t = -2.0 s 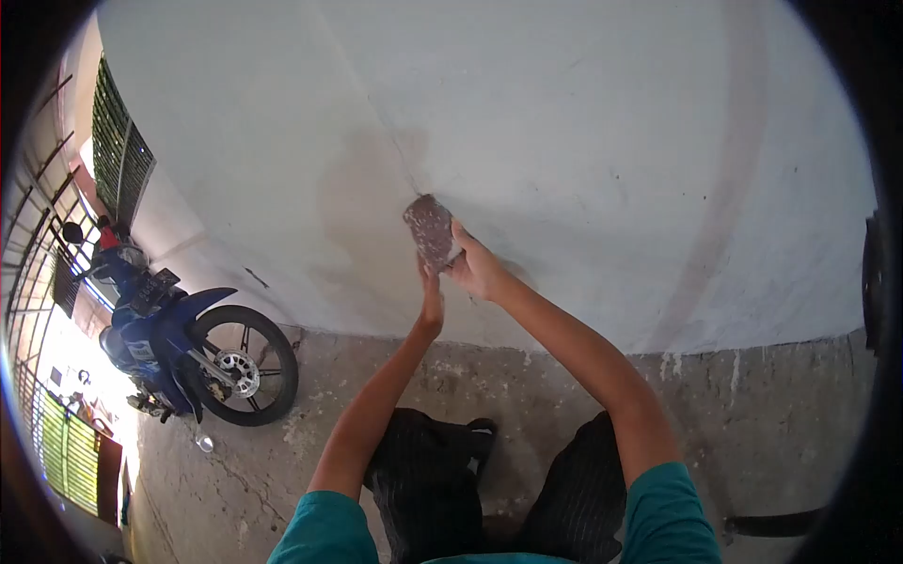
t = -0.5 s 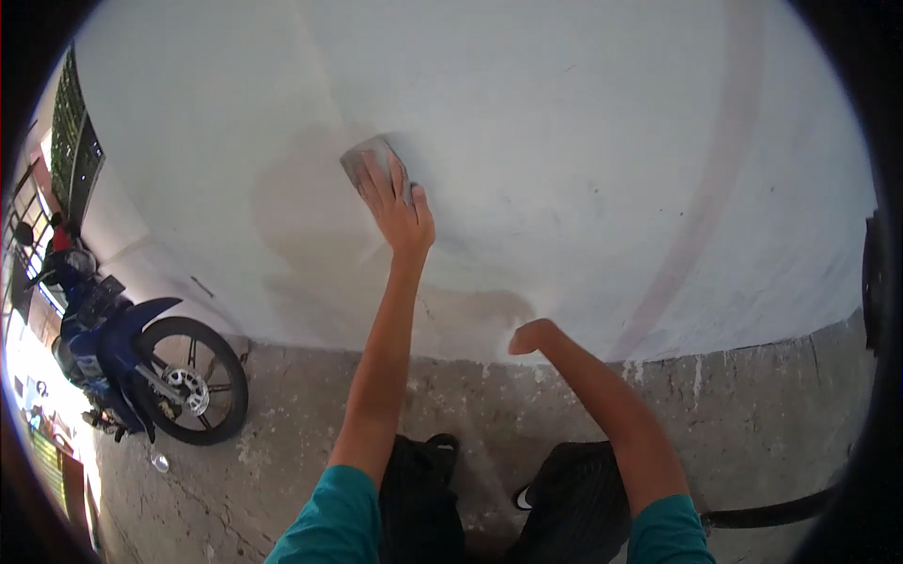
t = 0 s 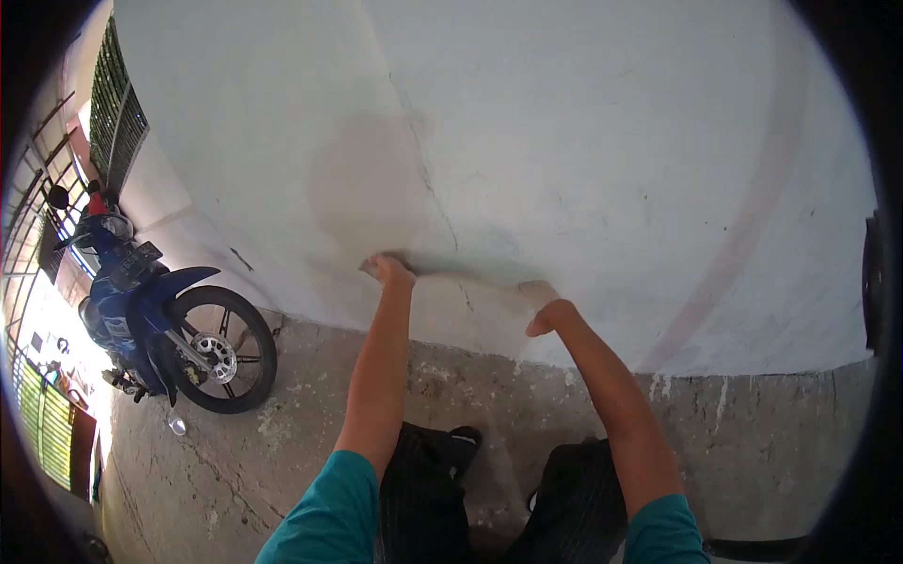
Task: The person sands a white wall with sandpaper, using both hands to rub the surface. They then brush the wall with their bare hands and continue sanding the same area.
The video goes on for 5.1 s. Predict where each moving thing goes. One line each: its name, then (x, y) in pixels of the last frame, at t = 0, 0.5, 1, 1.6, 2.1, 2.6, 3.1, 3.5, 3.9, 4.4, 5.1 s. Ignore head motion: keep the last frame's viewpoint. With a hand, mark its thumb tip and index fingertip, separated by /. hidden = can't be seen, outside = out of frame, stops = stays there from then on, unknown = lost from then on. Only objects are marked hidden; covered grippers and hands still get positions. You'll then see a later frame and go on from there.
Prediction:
folded gray-brown sandpaper: (378, 264) (418, 155) (384, 275) (441, 163) (393, 272) (376, 187) (371, 228) (405, 266) (413, 190) (411, 264) (448, 183)
left hand: (373, 250)/(376, 250) (454, 179)/(437, 147) (382, 261)/(381, 263) (472, 195)/(467, 159) (391, 261)/(387, 271) (385, 185)/(360, 179) (379, 204)/(353, 210) (399, 253)/(403, 268) (459, 191)/(414, 176) (395, 246)/(396, 259) (492, 198)/(456, 170)
right hand: (521, 329)/(514, 301) (526, 357)/(529, 351) (556, 347)/(559, 342) (554, 342)/(556, 338) (569, 336)/(571, 331) (569, 337)/(573, 330) (572, 338)/(576, 334) (582, 336)/(585, 333) (584, 337)/(585, 334) (587, 335)/(587, 331) (589, 336)/(593, 328)

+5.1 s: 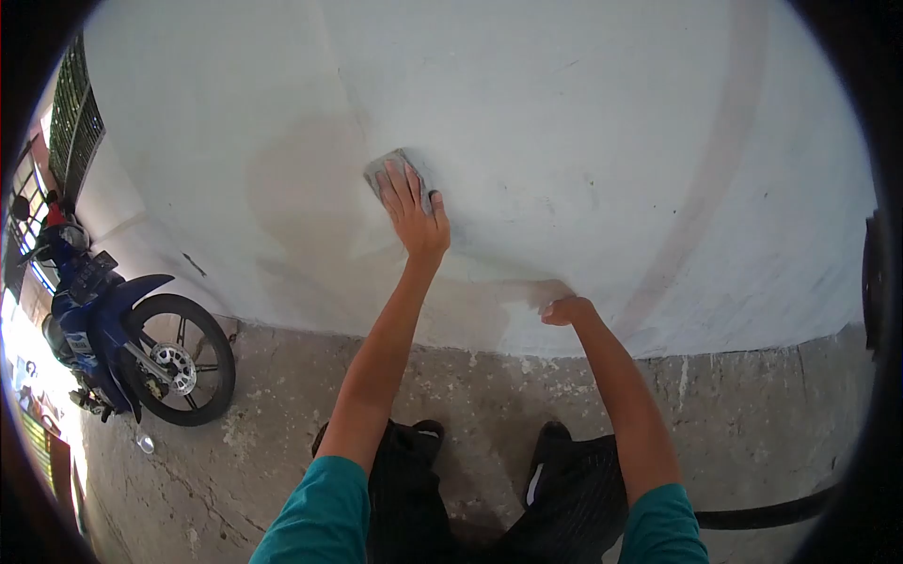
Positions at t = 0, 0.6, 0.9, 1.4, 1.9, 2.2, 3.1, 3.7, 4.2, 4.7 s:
folded gray-brown sandpaper: (394, 176) (365, 267) (328, 196) (317, 205) (332, 198) (375, 169) (326, 200) (342, 153) (336, 252) (397, 194)
left hand: (437, 190)/(402, 163) (381, 279)/(369, 268) (344, 184)/(320, 180) (333, 192)/(307, 192) (361, 188)/(328, 185) (411, 189)/(403, 160) (341, 183)/(314, 186) (385, 158)/(355, 134) (333, 234)/(326, 235) (424, 215)/(421, 186)
right hand: (542, 323)/(546, 315) (549, 318)/(551, 316) (549, 319)/(553, 318) (533, 319)/(536, 314) (530, 321)/(526, 308) (532, 324)/(529, 310) (566, 323)/(555, 307) (535, 322)/(536, 316) (544, 319)/(538, 307) (536, 318)/(540, 312)

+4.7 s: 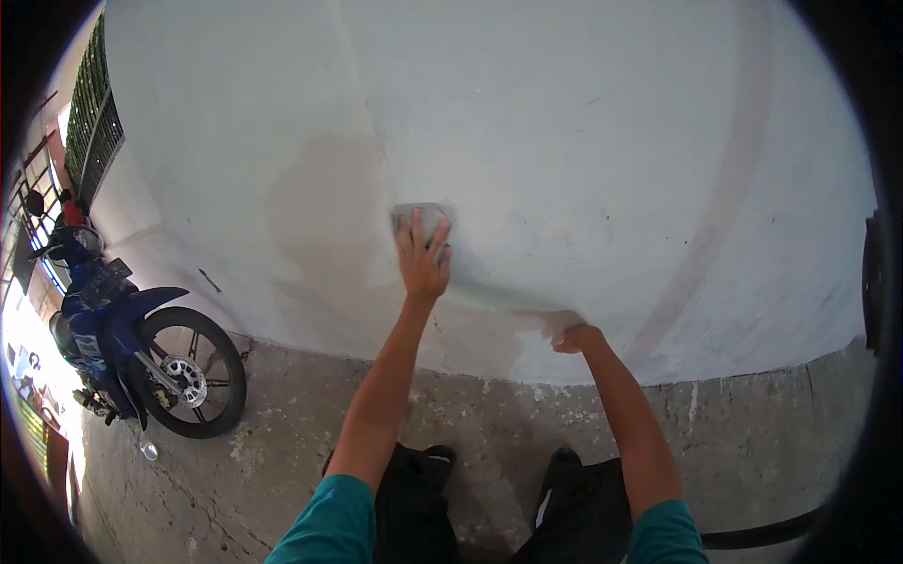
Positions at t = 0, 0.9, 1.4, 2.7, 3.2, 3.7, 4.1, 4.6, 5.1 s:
folded gray-brown sandpaper: (419, 226) (331, 209) (363, 202) (370, 203) (366, 295) (448, 218) (367, 185) (347, 272) (491, 206)
left hand: (445, 247)/(443, 219) (340, 197)/(317, 192) (412, 203)/(382, 182) (409, 216)/(387, 192) (359, 282)/(356, 286) (472, 245)/(472, 213) (420, 194)/(393, 167) (348, 255)/(338, 256) (503, 242)/(515, 209)
right hand: (550, 347)/(554, 341) (578, 346)/(563, 329) (571, 348)/(559, 328) (562, 349)/(557, 332) (569, 346)/(556, 330) (563, 347)/(564, 335) (556, 349)/(562, 342) (580, 352)/(573, 336) (578, 352)/(566, 341)

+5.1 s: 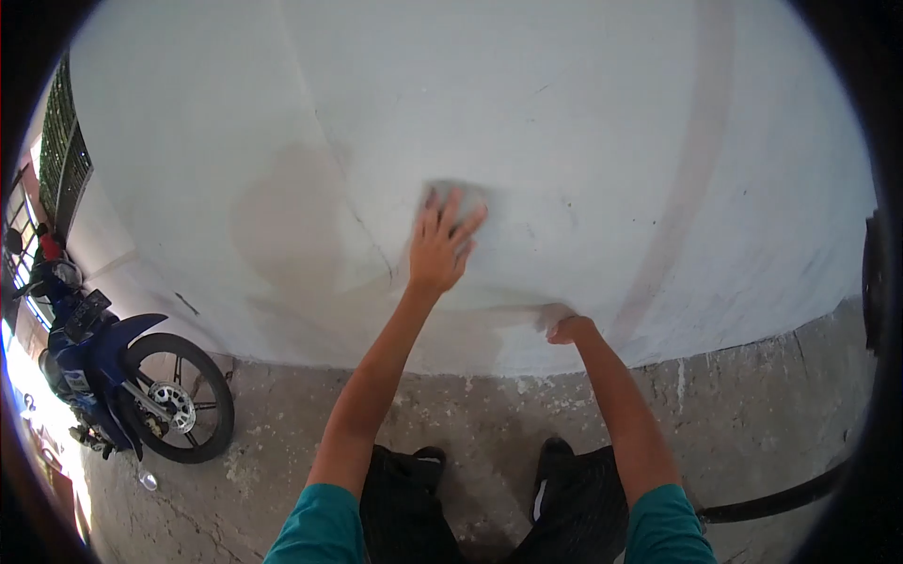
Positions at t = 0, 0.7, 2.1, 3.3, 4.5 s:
folded gray-brown sandpaper: (449, 204) (328, 298) (276, 220) (368, 207) (332, 287)
left hand: (465, 239)/(473, 206) (322, 285)/(324, 281) (291, 209)/(267, 202) (411, 231)/(392, 198) (372, 287)/(355, 266)
right hand: (554, 342)/(542, 332) (538, 339)/(527, 324) stops

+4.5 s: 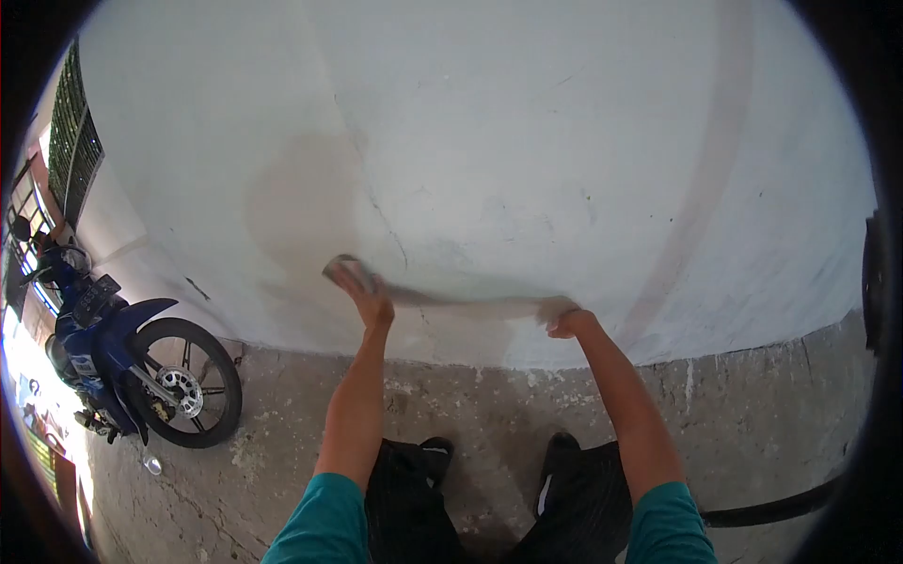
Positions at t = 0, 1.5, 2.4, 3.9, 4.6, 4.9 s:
folded gray-brown sandpaper: (346, 274) (385, 232) (419, 225) (357, 275) (399, 259) (323, 265)
left hand: (387, 274)/(370, 253) (417, 251)/(408, 225) (438, 251)/(445, 225) (387, 291)/(375, 269) (417, 280)/(425, 258) (352, 268)/(324, 253)

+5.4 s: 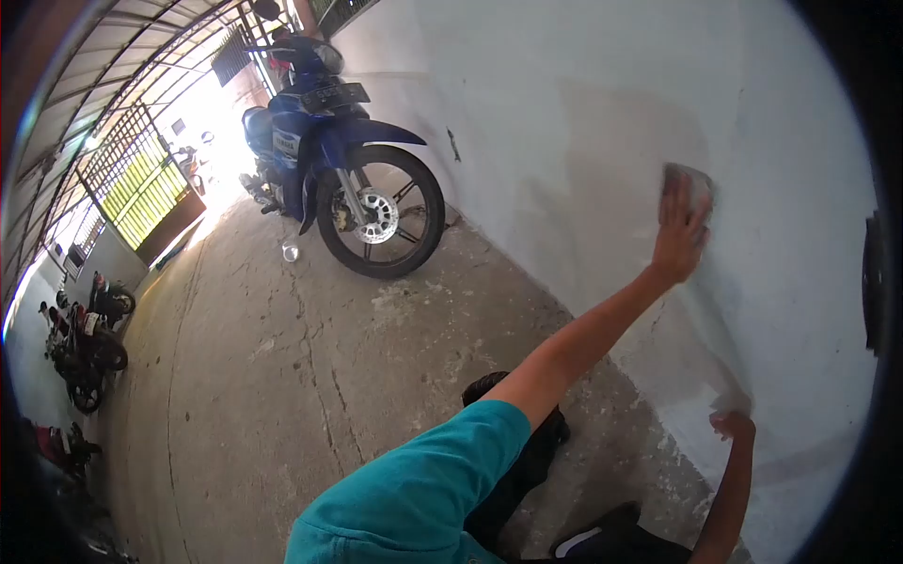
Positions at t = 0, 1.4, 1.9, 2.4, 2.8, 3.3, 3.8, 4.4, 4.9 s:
folded gray-brown sandpaper: (687, 190) (593, 162) (725, 223) (602, 173) (595, 127) (646, 181) (609, 149) (627, 210) (659, 142)
left hand: (696, 226)/(693, 184) (618, 160)/(594, 142) (735, 260)/(745, 230) (619, 168)/(594, 160) (606, 127)/(590, 119) (672, 215)/(659, 180) (624, 153)/(596, 145) (652, 238)/(641, 206) (688, 176)/(662, 137)
right hand: (715, 424)/(719, 429) (670, 387)/(674, 377) (658, 401)/(661, 390) (688, 421)/(693, 415) (695, 393)/(698, 379) (691, 410)/(694, 405) (693, 409)/(698, 396) (698, 414)/(704, 383) (688, 408)/(693, 391)

